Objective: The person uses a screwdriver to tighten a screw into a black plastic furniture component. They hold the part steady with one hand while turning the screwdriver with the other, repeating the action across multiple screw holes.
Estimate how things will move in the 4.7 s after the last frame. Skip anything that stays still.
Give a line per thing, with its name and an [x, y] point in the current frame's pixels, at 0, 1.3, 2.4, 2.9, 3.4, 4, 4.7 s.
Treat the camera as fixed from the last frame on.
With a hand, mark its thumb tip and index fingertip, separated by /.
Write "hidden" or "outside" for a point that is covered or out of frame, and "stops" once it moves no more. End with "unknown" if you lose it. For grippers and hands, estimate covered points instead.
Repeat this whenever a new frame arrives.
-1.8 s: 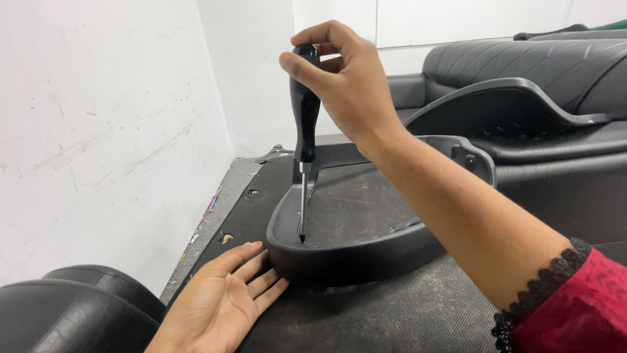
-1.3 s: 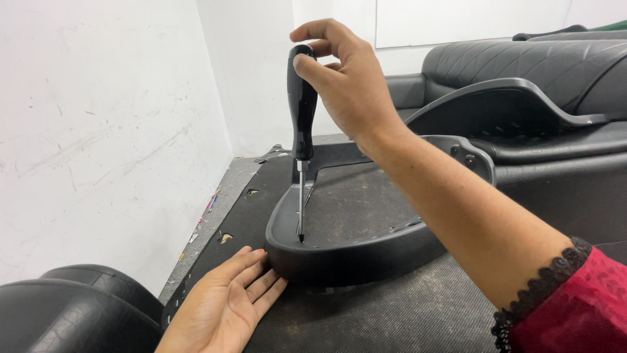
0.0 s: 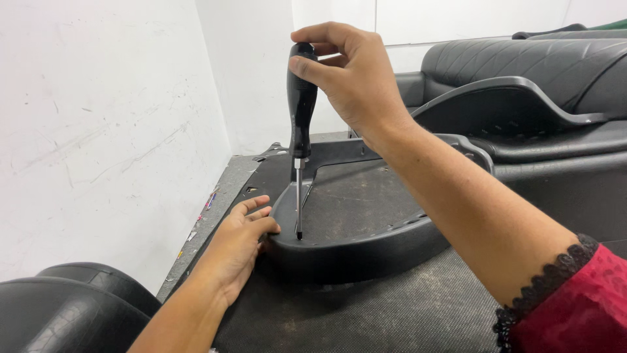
left hand: [279, 221]/[270, 199] [280, 225]/[271, 212] [280, 226]/[272, 211] [273, 222]/[260, 220] [278, 221]/[268, 227] [281, 224]/[270, 218] [281, 223]/[262, 214]
right hand: [294, 61]/[293, 37] [295, 76]/[299, 44] [297, 54]/[307, 51] [304, 52]/[304, 48] [317, 61]/[309, 43] [295, 70]/[310, 43] [283, 88]/[302, 40]

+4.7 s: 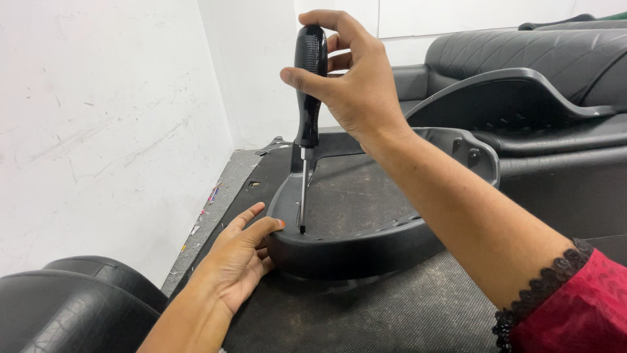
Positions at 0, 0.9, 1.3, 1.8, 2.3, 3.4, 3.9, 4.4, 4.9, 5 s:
left hand: [281, 218]/[262, 209] [290, 223]/[291, 228] [287, 224]/[287, 230] [282, 222]/[284, 228] stops
right hand: [283, 79]/[302, 30] [285, 79]/[299, 29] [287, 75]/[301, 25] [314, 67]/[313, 23] [303, 56]/[313, 23] [308, 45]/[313, 21] [288, 48]/[295, 23] [290, 50]/[303, 28] [286, 51]/[300, 28] [290, 55]/[305, 28]

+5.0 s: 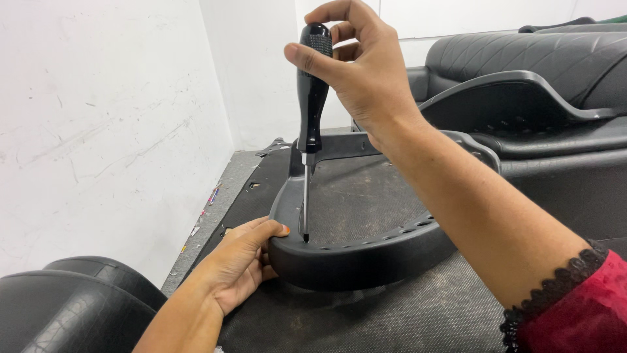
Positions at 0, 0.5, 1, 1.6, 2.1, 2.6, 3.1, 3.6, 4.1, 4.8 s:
right hand: [293, 57]/[309, 30] [292, 50]/[311, 32] [301, 40]/[302, 26] [310, 47]/[301, 27] [285, 71]/[298, 30] [291, 75]/[302, 32] [288, 72]/[300, 31] [300, 60]/[295, 25] [308, 48]/[291, 33] [296, 49]/[293, 28]

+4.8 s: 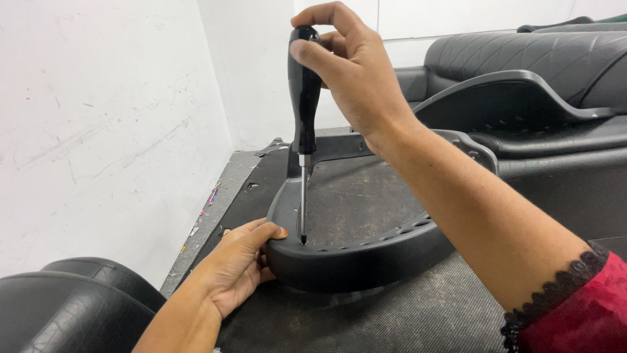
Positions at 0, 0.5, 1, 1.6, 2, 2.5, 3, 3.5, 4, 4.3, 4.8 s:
right hand: [295, 49]/[291, 28] [308, 48]/[303, 27] [289, 57]/[317, 33] [289, 41]/[297, 28] [308, 46]/[315, 31] [286, 45]/[313, 28] [311, 44]/[299, 29] [300, 52]/[299, 31] [285, 77]/[305, 37] [301, 71]/[301, 28] [301, 74]/[317, 28]

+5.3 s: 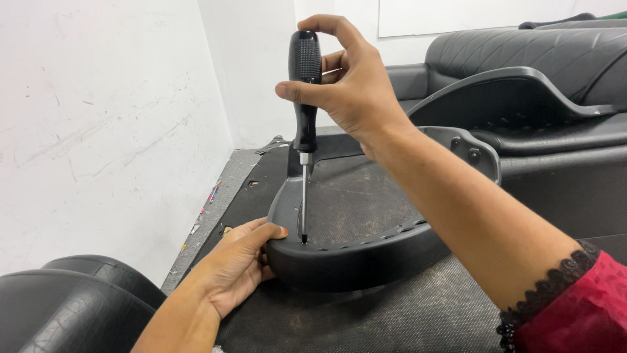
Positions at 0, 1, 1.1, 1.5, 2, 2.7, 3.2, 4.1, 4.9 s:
black-handled screwdriver: [306, 127] [305, 128] [304, 128] [304, 128] [302, 128] [325, 136] [338, 132] [340, 136] [358, 158]
black plastic armrest frame: [364, 251] [365, 251] [365, 251] [365, 252] [365, 251] [366, 252] [362, 247] [362, 249] [353, 235]
left hand: [285, 227]/[290, 232] [284, 227]/[286, 232] [284, 227]/[288, 233] [283, 227]/[288, 231] [282, 226]/[287, 233] [282, 225]/[285, 232] [279, 219]/[286, 224] [279, 226]/[294, 231] [267, 191]/[280, 204]
right hand: [280, 93]/[298, 33] [278, 78]/[301, 29] [278, 89]/[303, 33] [303, 81]/[305, 30] [288, 93]/[296, 33] [306, 124]/[340, 48] [330, 122]/[357, 49] [332, 121]/[360, 48] [356, 142]/[391, 100]

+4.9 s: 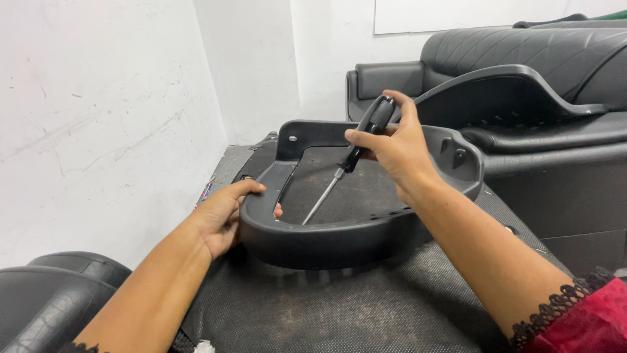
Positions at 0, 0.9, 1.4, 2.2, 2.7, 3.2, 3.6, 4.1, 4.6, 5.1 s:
black-handled screwdriver: [354, 154] [344, 122] [335, 122] [326, 120] [327, 117] [328, 119] [319, 118] [307, 120] stops
black plastic armrest frame: [348, 231] [380, 260] stops
left hand: [261, 187]/[274, 201] [296, 215]/[304, 221] [291, 210]/[298, 221] [292, 216]/[299, 225] [299, 202]/[301, 219] [298, 204]/[298, 225] [291, 205]/[296, 217] [285, 205]/[292, 217] [286, 206]/[294, 218] [289, 210]/[295, 220]
right hand: [351, 138]/[386, 96] [336, 98]/[381, 29] [322, 98]/[357, 27] [309, 103]/[337, 25] [309, 103]/[336, 24] [313, 102]/[340, 29] [296, 105]/[323, 23] [292, 117]/[300, 26] [295, 115]/[306, 26] [302, 98]/[318, 19]

